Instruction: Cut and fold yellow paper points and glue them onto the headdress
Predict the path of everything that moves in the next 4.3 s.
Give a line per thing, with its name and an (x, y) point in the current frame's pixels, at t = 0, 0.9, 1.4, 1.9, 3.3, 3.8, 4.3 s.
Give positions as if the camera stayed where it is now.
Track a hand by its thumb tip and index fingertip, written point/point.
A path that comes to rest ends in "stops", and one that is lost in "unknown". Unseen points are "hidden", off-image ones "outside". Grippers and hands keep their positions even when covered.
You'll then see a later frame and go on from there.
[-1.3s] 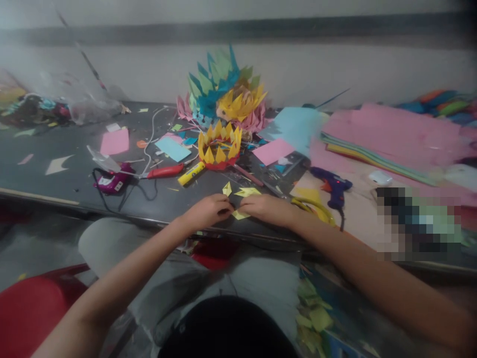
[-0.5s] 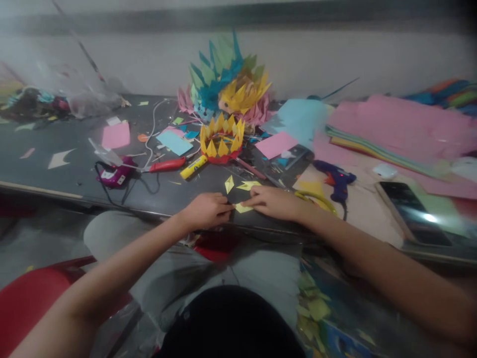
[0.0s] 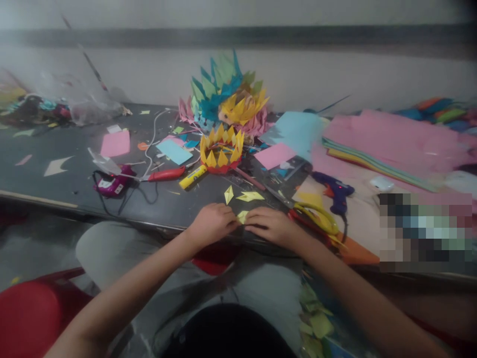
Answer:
red and yellow paper headdress: (221, 151) (221, 151) (221, 151) (221, 151) (224, 151) (236, 148) (251, 155)
right hand: (248, 225)/(244, 224) (242, 215)/(243, 218) (242, 216)/(245, 218) (248, 215)/(249, 214) (240, 131)/(244, 133) (259, 136)/(255, 127) (282, 144)/(264, 150)

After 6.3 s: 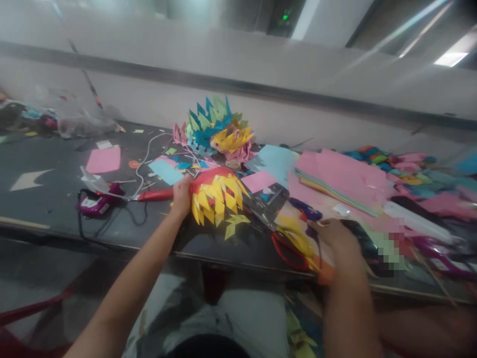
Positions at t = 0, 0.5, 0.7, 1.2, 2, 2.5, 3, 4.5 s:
red and yellow paper headdress: (217, 195) (224, 202) (231, 207) (225, 204) (213, 195) stops
blue hot glue gun: (308, 214) (336, 201) (341, 206) (297, 243) (225, 217) (228, 217) (223, 215) (239, 209)
left hand: (188, 174)/(190, 188) (203, 184)/(206, 187) (216, 208)/(216, 196) (204, 200)/(205, 197) (191, 199)/(191, 195) stops

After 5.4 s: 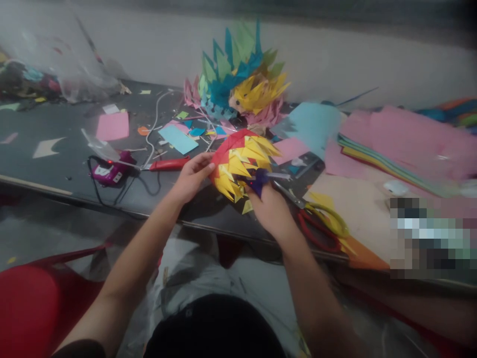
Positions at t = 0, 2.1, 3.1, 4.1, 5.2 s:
red and yellow paper headdress: (243, 164) (236, 166) (230, 162) stops
blue hot glue gun: (256, 181) (366, 189) (354, 195) stops
folded yellow paper point: hidden (267, 193) (269, 190) (238, 168) (233, 167)
left hand: (216, 165)/(217, 157) (206, 167)/(205, 160) (202, 170)/(200, 162) stops
right hand: (249, 187)/(255, 183) (363, 185)/(367, 205) (263, 195)/(265, 195) (229, 178)/(228, 172) (228, 168)/(225, 165)

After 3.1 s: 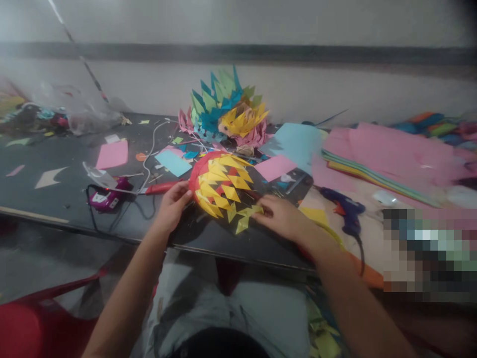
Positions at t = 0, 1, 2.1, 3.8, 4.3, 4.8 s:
folded yellow paper point: (256, 209) (224, 190) (220, 188) hidden hidden (199, 188)
left hand: (192, 192)/(191, 185) (191, 189)/(191, 184) (190, 191)/(190, 186) (194, 205)/(204, 203) stops
right hand: (254, 214)/(256, 213) (218, 199)/(217, 193) (218, 189)/(215, 186) unknown

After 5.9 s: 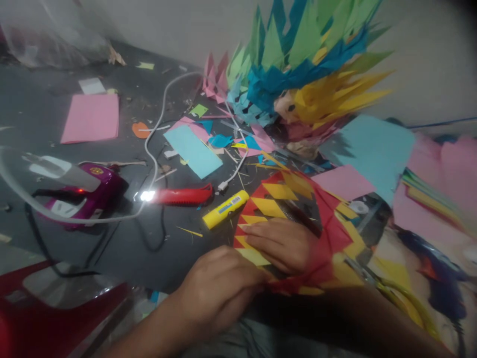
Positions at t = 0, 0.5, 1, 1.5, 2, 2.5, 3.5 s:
red and yellow paper headdress: (300, 233) (300, 233) (290, 235) (289, 232) (298, 234) (307, 233) (297, 226)
left hand: (257, 285)/(269, 284) (234, 253)/(244, 253) (238, 254)/(239, 252) (238, 257)/(244, 249) (241, 253)/(244, 245) stops

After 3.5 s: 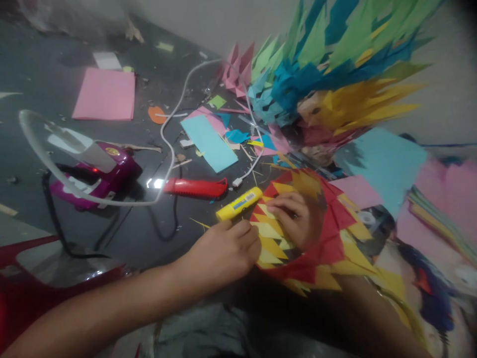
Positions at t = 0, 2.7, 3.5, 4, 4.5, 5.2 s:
red and yellow paper headdress: (313, 231) (292, 207) (283, 205) stops
left hand: (252, 250)/(255, 244) (258, 220)/(262, 213) (248, 221)/(255, 217) (250, 222)/(253, 217) (250, 222)/(252, 211) (251, 221)/(253, 216)
right hand: (272, 203)/(268, 206) (277, 223)/(279, 228) (354, 348)/(338, 330) (353, 349)/(344, 354) (349, 347)/(346, 357) (354, 353)/outside

